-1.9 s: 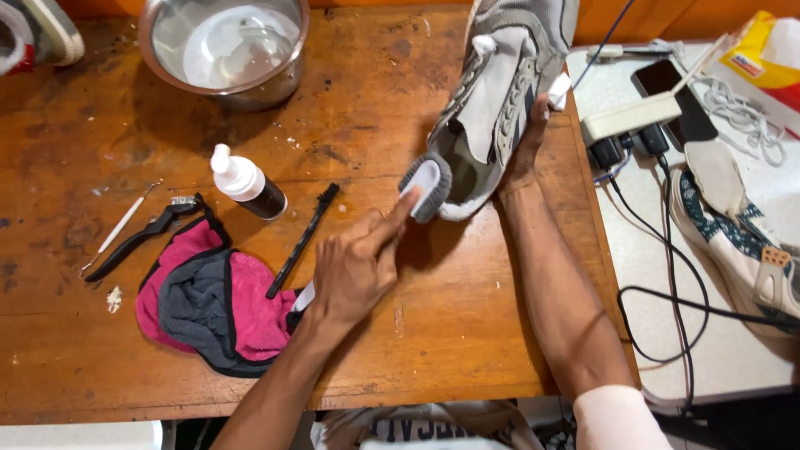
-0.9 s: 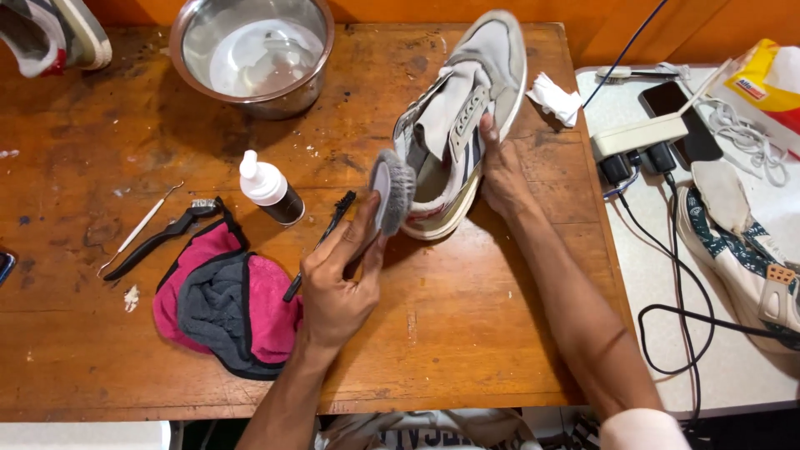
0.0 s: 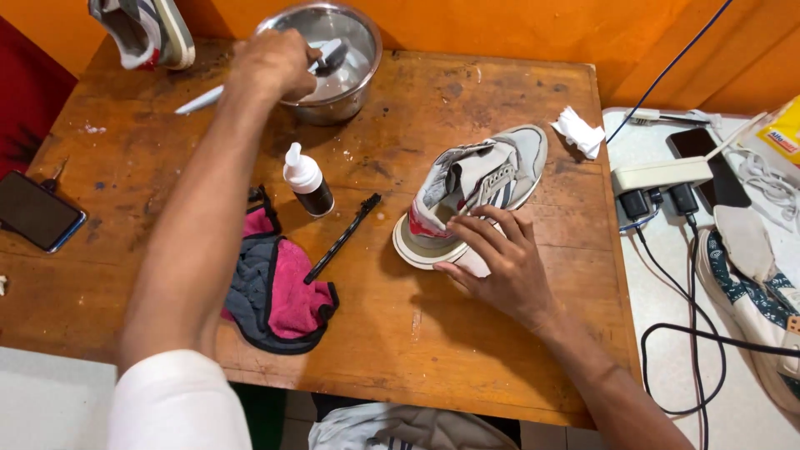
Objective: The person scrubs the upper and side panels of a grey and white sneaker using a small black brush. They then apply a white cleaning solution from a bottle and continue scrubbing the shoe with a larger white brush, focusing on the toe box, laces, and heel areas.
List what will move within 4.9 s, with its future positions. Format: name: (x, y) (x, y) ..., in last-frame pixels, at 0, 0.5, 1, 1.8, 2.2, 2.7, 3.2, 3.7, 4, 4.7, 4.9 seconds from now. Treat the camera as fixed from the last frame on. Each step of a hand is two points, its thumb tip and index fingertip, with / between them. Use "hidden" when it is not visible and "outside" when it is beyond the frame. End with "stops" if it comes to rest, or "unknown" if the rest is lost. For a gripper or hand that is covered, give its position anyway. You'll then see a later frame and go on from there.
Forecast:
grey and white sneaker: (472, 190) (488, 206) (489, 202) (494, 208) (492, 206) (497, 201) (491, 196) stops
long white brush with grey bristles: (265, 76) (283, 78) (255, 87) (236, 101) (352, 256) (354, 261) (362, 243) (367, 241) (378, 251) (378, 245) (378, 236)
left hand: (304, 87)/(307, 71) (324, 94)/(310, 88) (311, 100)/(305, 80) (304, 67)/(282, 62) (391, 261)/(414, 206) (406, 263)/(442, 224) (417, 255)/(451, 220) (414, 261)/(446, 217) (416, 264)/(453, 222) (416, 254)/(448, 217) (418, 247)/(450, 219)
right hand: (434, 264)/(448, 224) (435, 264)/(452, 245) (442, 258)/(455, 243) (434, 273)/(454, 244) (450, 272)/(448, 250) (451, 271)/(449, 256) (454, 273)/(457, 268) (452, 273)/(450, 252) (454, 269)/(452, 253) (451, 265)/(450, 252) (448, 261)/(448, 253)

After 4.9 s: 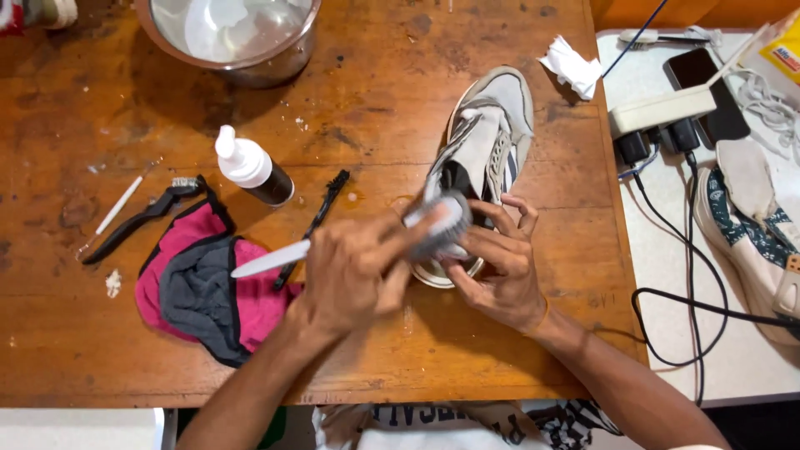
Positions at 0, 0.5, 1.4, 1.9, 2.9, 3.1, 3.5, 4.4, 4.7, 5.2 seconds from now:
long white brush with grey bristles: (352, 239) (369, 244) (360, 241) (348, 221) (343, 227) (348, 226) (362, 236) (347, 228) (365, 236) (360, 227)
left hand: (403, 245)/(438, 209) (404, 247)/(438, 223) (398, 245)/(436, 213) (404, 228)/(436, 196) (400, 237)/(441, 212) (402, 233)/(443, 204) (398, 237)/(443, 210) (393, 230)/(441, 208) (394, 231)/(443, 208) (386, 227)/(421, 198)
right hand: (439, 252)/(438, 245) (442, 251)/(444, 243) (438, 252)/(440, 246) (434, 254)/(436, 236) (434, 252)/(438, 244) (435, 254)/(437, 243) (435, 254)/(441, 243) (436, 255)/(439, 242) (435, 255)/(438, 242) (438, 260)/(450, 221)

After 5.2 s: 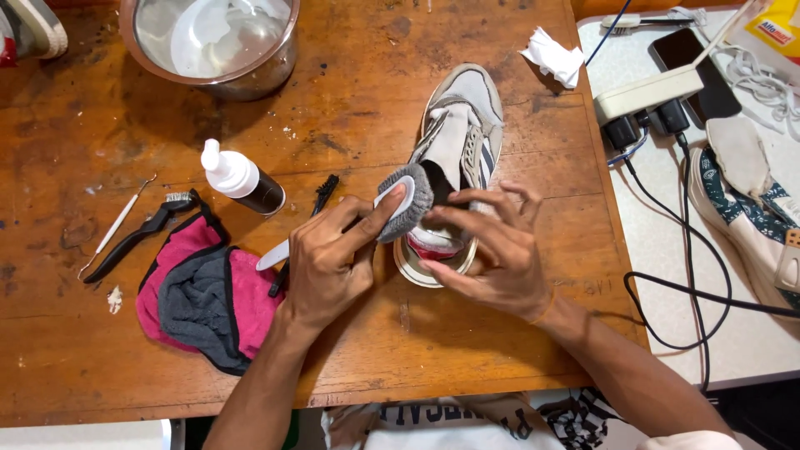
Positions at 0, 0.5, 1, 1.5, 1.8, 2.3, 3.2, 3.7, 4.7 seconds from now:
grey and white sneaker: (454, 167) (454, 168) (478, 173) (481, 174) (477, 174) (478, 173) (473, 173) (494, 186) (489, 189)
long white brush with grey bristles: (348, 226) (338, 238) (294, 251) (266, 243) (284, 264) (273, 253) (297, 302) (280, 241) (278, 210)
left hand: (375, 225)/(406, 194) (370, 234)/(387, 190) (363, 239)/(413, 199) (357, 239)/(407, 189) (359, 254)/(414, 191) (365, 229)/(409, 182) (395, 256)/(425, 217) (371, 206)/(420, 174) (363, 179)/(404, 160)
right hand: (428, 255)/(437, 216) (430, 256)/(443, 232) (414, 242)/(430, 229) (410, 237)/(426, 227) (411, 233)/(429, 226) (411, 238)/(427, 222) (453, 225)/(457, 217) (439, 229)/(445, 211) (438, 223)/(444, 208)

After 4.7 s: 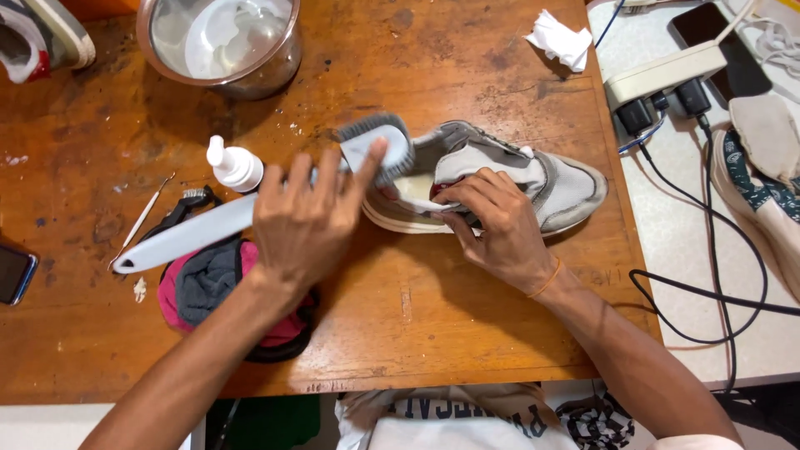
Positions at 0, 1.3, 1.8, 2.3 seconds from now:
grey and white sneaker: (481, 177) (471, 181) stops
left hand: (356, 172)/(391, 151) (354, 176)/(383, 162) (356, 182)/(380, 168) (352, 191)/(388, 172)

